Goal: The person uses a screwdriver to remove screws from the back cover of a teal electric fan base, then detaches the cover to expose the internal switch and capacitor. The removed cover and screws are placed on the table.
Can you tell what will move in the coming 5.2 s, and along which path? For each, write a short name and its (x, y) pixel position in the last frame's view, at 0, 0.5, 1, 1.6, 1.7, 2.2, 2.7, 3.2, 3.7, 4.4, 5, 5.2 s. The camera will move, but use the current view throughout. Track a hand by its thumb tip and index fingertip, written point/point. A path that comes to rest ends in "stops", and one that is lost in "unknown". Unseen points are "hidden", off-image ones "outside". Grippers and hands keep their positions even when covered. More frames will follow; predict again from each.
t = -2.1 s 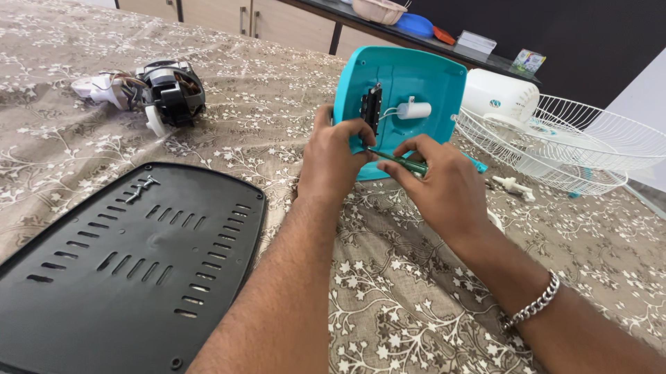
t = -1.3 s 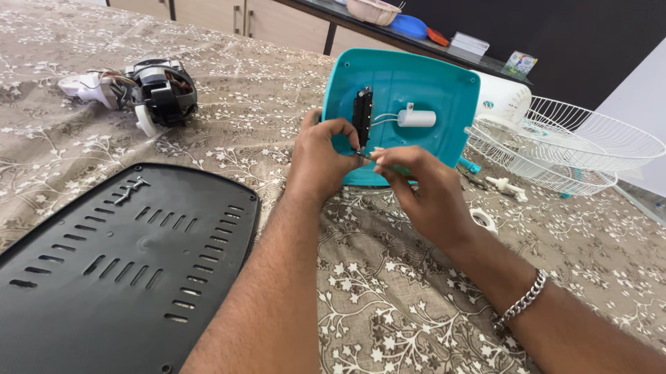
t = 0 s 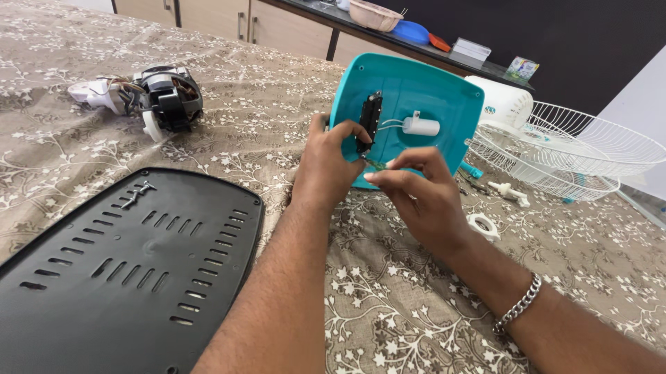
green screwdriver: (385, 170) (383, 170) (382, 173) (383, 172) (383, 172) (386, 172) (385, 178) (381, 179) (406, 160) (397, 169) (388, 193) (388, 193)
left hand: (364, 166)/(364, 138) (363, 163)/(364, 138) (362, 164)/(363, 138) (364, 167)/(363, 142) (364, 166)/(362, 145) (360, 167)/(365, 148) (364, 165)/(364, 148) (357, 165)/(360, 149) (359, 166)/(363, 148) (366, 160)/(346, 151) (359, 151)/(335, 146) (353, 151)/(333, 140)
right hand: (379, 184)/(372, 175) (379, 184)/(367, 170) (378, 193)/(367, 185) (382, 186)/(374, 171) (388, 191)/(379, 181) (385, 186)/(387, 179) (381, 191)/(377, 182) (380, 188)/(374, 178) (405, 171)/(414, 152) (386, 174)/(384, 159) (378, 200)/(375, 185) (378, 201)/(374, 185)

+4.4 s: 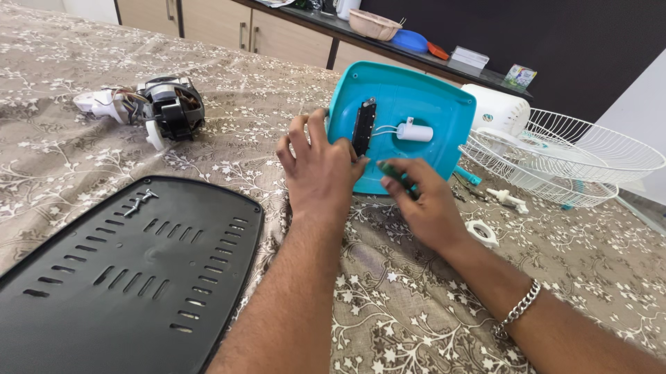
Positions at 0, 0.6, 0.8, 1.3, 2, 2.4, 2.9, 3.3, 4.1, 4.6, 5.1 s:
teal fan base: (401, 129) (395, 123) (395, 124) (394, 123) (394, 123) (393, 124) (399, 123) (386, 132) stops
green screwdriver: (395, 177) (387, 200) (387, 200) (385, 198) (387, 198) (405, 184) (446, 153) (435, 153) (440, 147) (436, 144) (432, 143)
left hand: (365, 167)/(345, 158) (358, 158)/(335, 154) (353, 158)/(332, 147) (333, 145)/(317, 155) (249, 221)/(246, 198) (308, 130)/(266, 97) (386, 122)/(324, 81) (374, 137)/(302, 96) (398, 139)/(394, 127) (395, 136)/(395, 125) (394, 135)/(400, 122)
right hand: (385, 181)/(383, 167) (377, 207)/(374, 192) (377, 208)/(373, 192) (374, 206)/(372, 190) (374, 205)/(372, 191) (388, 181)/(387, 173) (443, 147)/(446, 148) (431, 156)/(439, 152) (436, 148)/(444, 144) (429, 143)/(437, 143) (420, 142)/(434, 134)

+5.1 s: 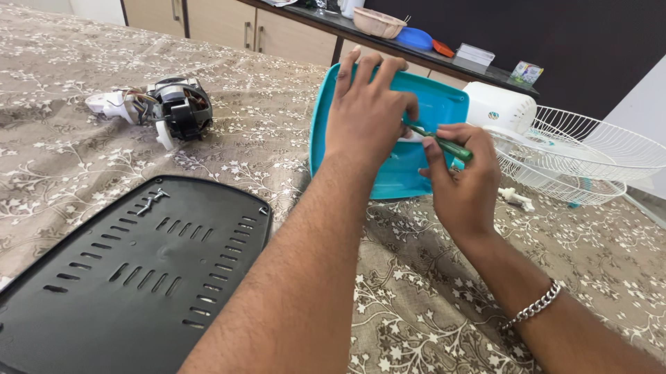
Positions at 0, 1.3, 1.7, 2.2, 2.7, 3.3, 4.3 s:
green screwdriver: (439, 142) (429, 135) stops
left hand: (401, 135)/(407, 123) (402, 143)/(405, 113) (401, 144)/(404, 124) (397, 145)/(400, 123) (390, 151)/(399, 123) (400, 142)/(395, 121) (400, 138)/(397, 122)
right hand: (428, 142)/(442, 134) (435, 142)/(436, 114) (431, 145)/(434, 120) (428, 145)/(428, 123) (429, 143)/(424, 131) (429, 145)/(438, 124) (434, 148)/(442, 120)

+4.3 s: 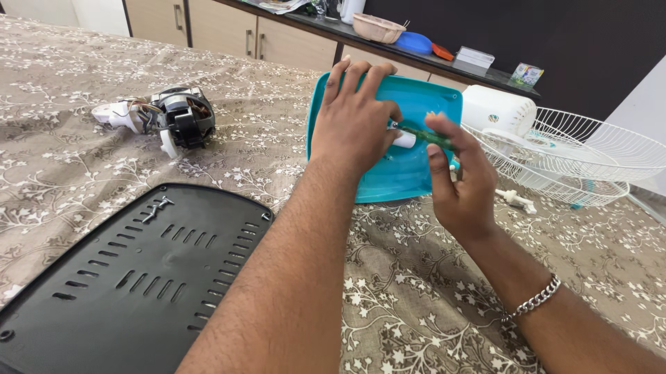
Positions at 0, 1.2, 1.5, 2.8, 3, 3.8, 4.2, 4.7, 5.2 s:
green screwdriver: (425, 136) (425, 159) (428, 158) (430, 158) (430, 160) stops
right hand: (432, 150)/(438, 123) (405, 161)/(419, 130) (409, 157)/(411, 139) (412, 155)/(411, 139) (411, 157)/(410, 140) (406, 157)/(408, 146) stops

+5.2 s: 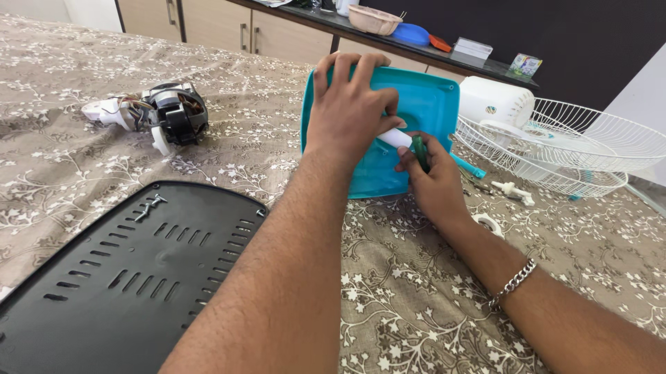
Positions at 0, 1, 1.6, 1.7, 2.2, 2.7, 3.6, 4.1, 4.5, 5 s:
teal fan base: (380, 133) (384, 127) (385, 126) (385, 127) (387, 130) (390, 127) (391, 127) stops
green screwdriver: (420, 153) (422, 151) (421, 150) (421, 152) (433, 149) (441, 140) (429, 150) (413, 156) (417, 139) (412, 142)
white cylindrical capacitor: (395, 138) (395, 134) (393, 131) (393, 134) (404, 135) (413, 141) (367, 189) stops
small metal screw: hidden (340, 77) (256, 220) stops
left hand: (396, 128)/(385, 116) (334, 81)/(319, 74) (263, 197)/(258, 193) (276, 163)/(259, 160) (364, 118)/(309, 93) (370, 131)/(311, 95) (363, 136)/(352, 98) (363, 152)/(360, 109) (357, 145)/(351, 103) (357, 137)/(352, 107)
right hand: (402, 150)/(404, 137) (404, 146)/(406, 135) (401, 147)/(405, 135) (401, 148)/(404, 136) (415, 143)/(414, 129) (433, 138)/(424, 146) (435, 144)/(426, 147) (404, 157)/(407, 154) (429, 142)/(429, 146) (419, 150)/(409, 143)

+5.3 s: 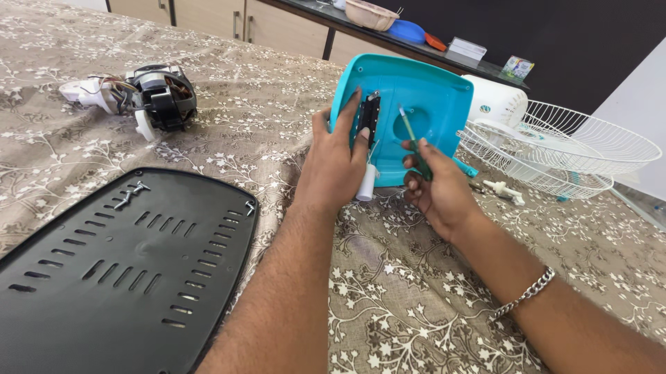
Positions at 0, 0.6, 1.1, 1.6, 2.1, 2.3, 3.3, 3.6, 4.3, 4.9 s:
teal fan base: (401, 121) (402, 122) (402, 122) (414, 127) (399, 115) (403, 117) stops
green screwdriver: (415, 144) (422, 138) (426, 128) (422, 138) (413, 137) (425, 136) (408, 155) (410, 154) (410, 149) (415, 143)
left hand: (363, 134)/(355, 94) (372, 143)/(359, 91) (379, 145)/(373, 91) (392, 149)/(383, 97) (378, 133)/(370, 92) (374, 136)/(370, 95) (381, 132)/(377, 93) (383, 132)/(379, 94) (381, 133)/(383, 98) (382, 133)/(386, 101)
right hand: (423, 141)/(403, 147) (419, 143)/(422, 131) (420, 140)/(425, 119) (411, 143)/(416, 128) (427, 149)/(432, 149) (426, 142)/(423, 140) (416, 139)/(389, 149) (419, 140)/(392, 150) (415, 144)/(387, 145) (420, 137)/(400, 144)

